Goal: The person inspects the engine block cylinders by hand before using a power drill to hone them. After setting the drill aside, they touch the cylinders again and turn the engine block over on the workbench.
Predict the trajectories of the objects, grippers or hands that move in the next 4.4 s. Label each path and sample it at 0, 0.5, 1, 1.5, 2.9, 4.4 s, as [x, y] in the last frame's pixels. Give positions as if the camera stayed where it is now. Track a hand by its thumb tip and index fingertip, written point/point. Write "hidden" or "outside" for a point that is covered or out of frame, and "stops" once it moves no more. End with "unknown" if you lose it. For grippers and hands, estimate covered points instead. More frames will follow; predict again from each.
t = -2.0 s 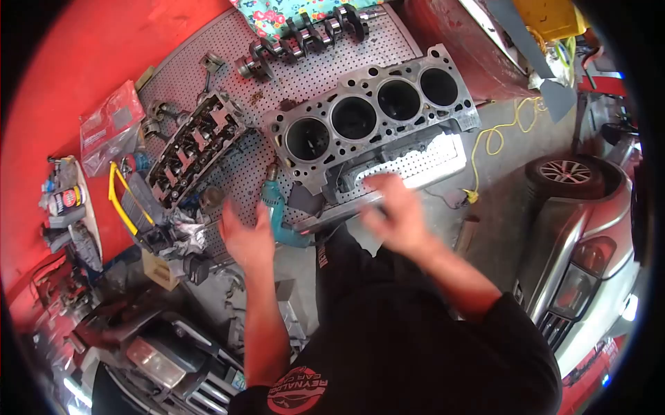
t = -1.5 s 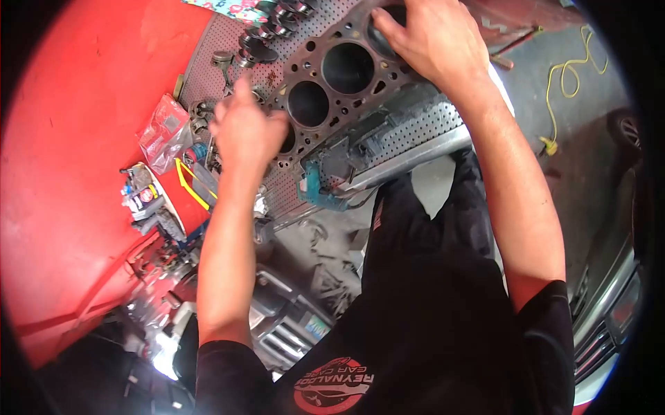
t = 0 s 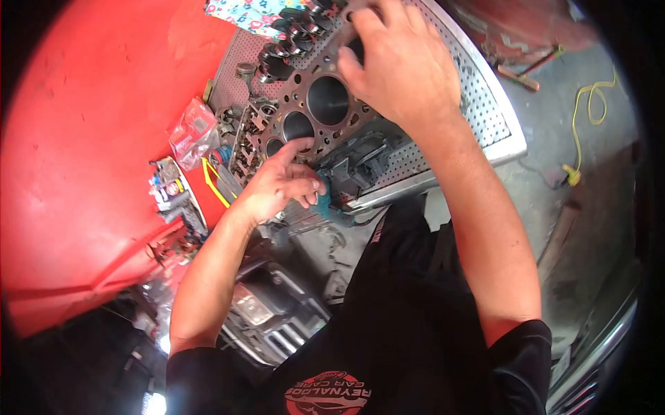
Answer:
left hand: [316, 186]/[314, 144] [341, 264]/[334, 248] [410, 301]/[408, 295] [457, 295]/[455, 288] [379, 284]/[376, 276] [347, 264]/[349, 256]
right hand: [348, 53]/[360, 20] [294, 119]/[270, 94] [278, 107]/[263, 97] [318, 173]/[316, 139] [306, 113]/[289, 82] [274, 102]/[287, 104]

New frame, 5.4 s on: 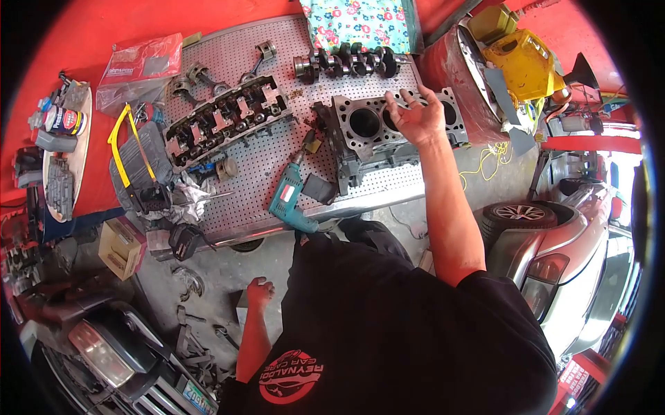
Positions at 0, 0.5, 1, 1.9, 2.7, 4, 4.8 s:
teal power drill with honing attachment: [289, 190] [289, 190] [289, 190] [289, 190] [289, 190] [285, 185] [281, 245]
left hand: [269, 284]/[266, 277] [270, 284]/[267, 277] [272, 285]/[268, 278] [269, 285]/[264, 279] [310, 250]/[300, 244] [282, 210]/[285, 207] [298, 293]/[281, 257]
right hand: [418, 85]/[398, 89] [416, 86]/[396, 91] [415, 88]/[393, 93] [408, 97]/[391, 94] [367, 116]/[371, 102] [312, 227]/[312, 213] [312, 238]/[286, 215]

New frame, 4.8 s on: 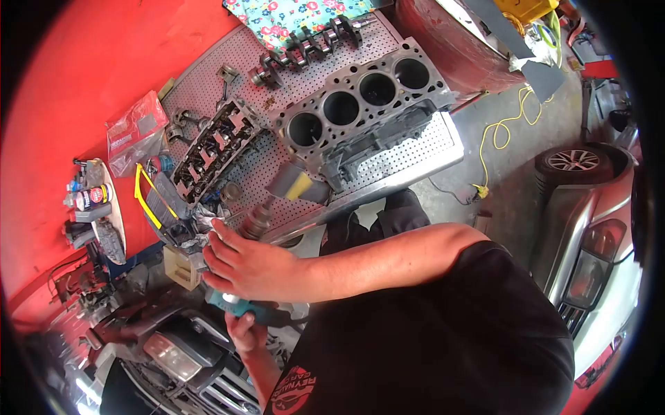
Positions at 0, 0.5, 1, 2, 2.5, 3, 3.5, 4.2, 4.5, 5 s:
teal power drill with honing attachment: [233, 280] [316, 259] [343, 142] [346, 87] [356, 81] [364, 82] [370, 83] stops
left hand: [249, 317]/[244, 285] [353, 316]/[329, 273] [394, 201]/[351, 171] [359, 133]/[359, 128] [366, 123]/[364, 119] [370, 127]/[363, 120] [375, 125]/[364, 120] [377, 131]/[354, 112] [373, 126]/[362, 123] [377, 114]/[363, 113]
right hand: [238, 279]/[208, 269] [336, 236]/[317, 223] [366, 120]/[361, 80] [363, 83]/[366, 40] [368, 74]/[368, 32] [372, 77]/[373, 34] [376, 79]/[376, 40] [376, 73]/[378, 31] [374, 76]/[380, 34] [377, 81]/[372, 41]

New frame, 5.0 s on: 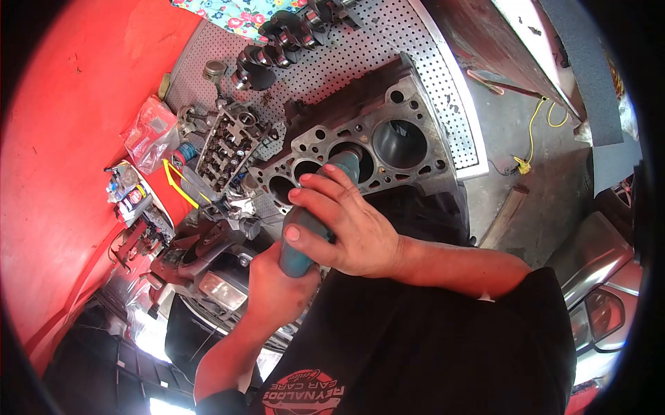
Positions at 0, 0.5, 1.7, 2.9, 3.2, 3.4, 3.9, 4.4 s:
teal power drill with honing attachment: [310, 222] [317, 206] [296, 242] [304, 238] [312, 222] [313, 215] [318, 205] [291, 251]
left hand: [313, 265]/[307, 250] [323, 252]/[315, 240] [304, 283]/[299, 270] [318, 281]/[308, 266] [321, 264]/[312, 257] [322, 255]/[314, 248] [328, 242]/[321, 236] [299, 284]/[295, 278]
right hand: [310, 240]/[282, 232] [319, 224]/[291, 196] [289, 273]/[253, 250] [303, 253]/[266, 245] [311, 240]/[278, 216] [314, 229]/[284, 198] [326, 218]/[296, 181] [286, 275]/[251, 251]

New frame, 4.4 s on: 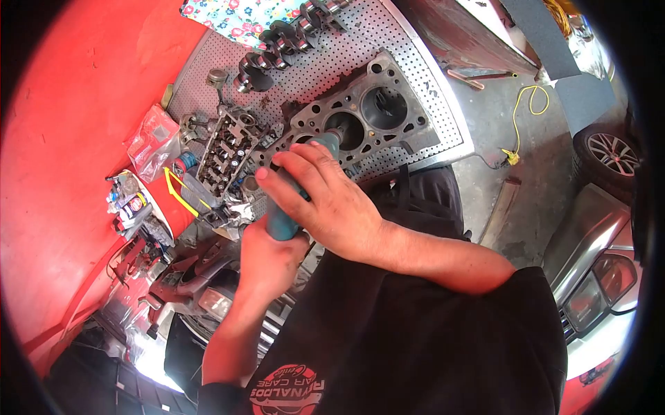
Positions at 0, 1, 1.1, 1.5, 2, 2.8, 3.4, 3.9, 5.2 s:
teal power drill with honing attachment: [293, 195] [288, 197] [290, 193] [299, 183] [311, 165] [320, 155] [293, 185] [281, 203] [317, 159]
left hand: [302, 237]/[297, 234] [298, 247]/[292, 244] [298, 242]/[293, 237] [306, 234]/[301, 229] [319, 208]/[315, 205] [327, 192]/[324, 191] [298, 237]/[294, 234] [295, 254]/[290, 243] [325, 196]/[322, 195]
right hand: [289, 217]/[258, 174] [289, 215]/[256, 173] [291, 212]/[258, 168] [302, 200]/[276, 154] [320, 176]/[301, 129] [331, 165]/[319, 115] [292, 207]/[262, 160] [278, 233]/[240, 191] [323, 174]/[310, 122]

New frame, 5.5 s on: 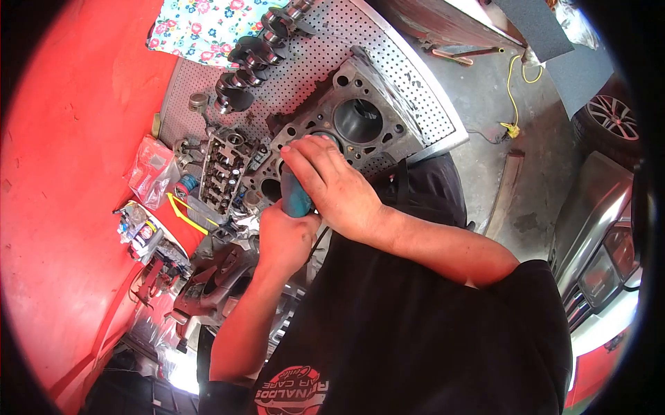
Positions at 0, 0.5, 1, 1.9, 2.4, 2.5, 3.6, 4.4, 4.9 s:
teal power drill with honing attachment: [298, 182] [294, 194] [277, 233] [282, 225] [292, 205] [295, 197] [296, 191] [269, 259] [272, 239]
left hand: [312, 216]/[311, 215] [305, 232]/[306, 229] [294, 275]/[292, 271] [302, 263]/[297, 260] [309, 243]/[304, 243] [309, 236]/[305, 236] [309, 229]/[307, 227] [289, 299]/[281, 275] [291, 279]/[290, 272]
right hand: [313, 192]/[287, 150] [298, 209]/[272, 171] [281, 252]/[238, 234] [288, 246]/[249, 222] [298, 222]/[264, 190] [301, 214]/[269, 179] [307, 201]/[281, 163] [268, 288]/[224, 274] [274, 264]/[234, 242]

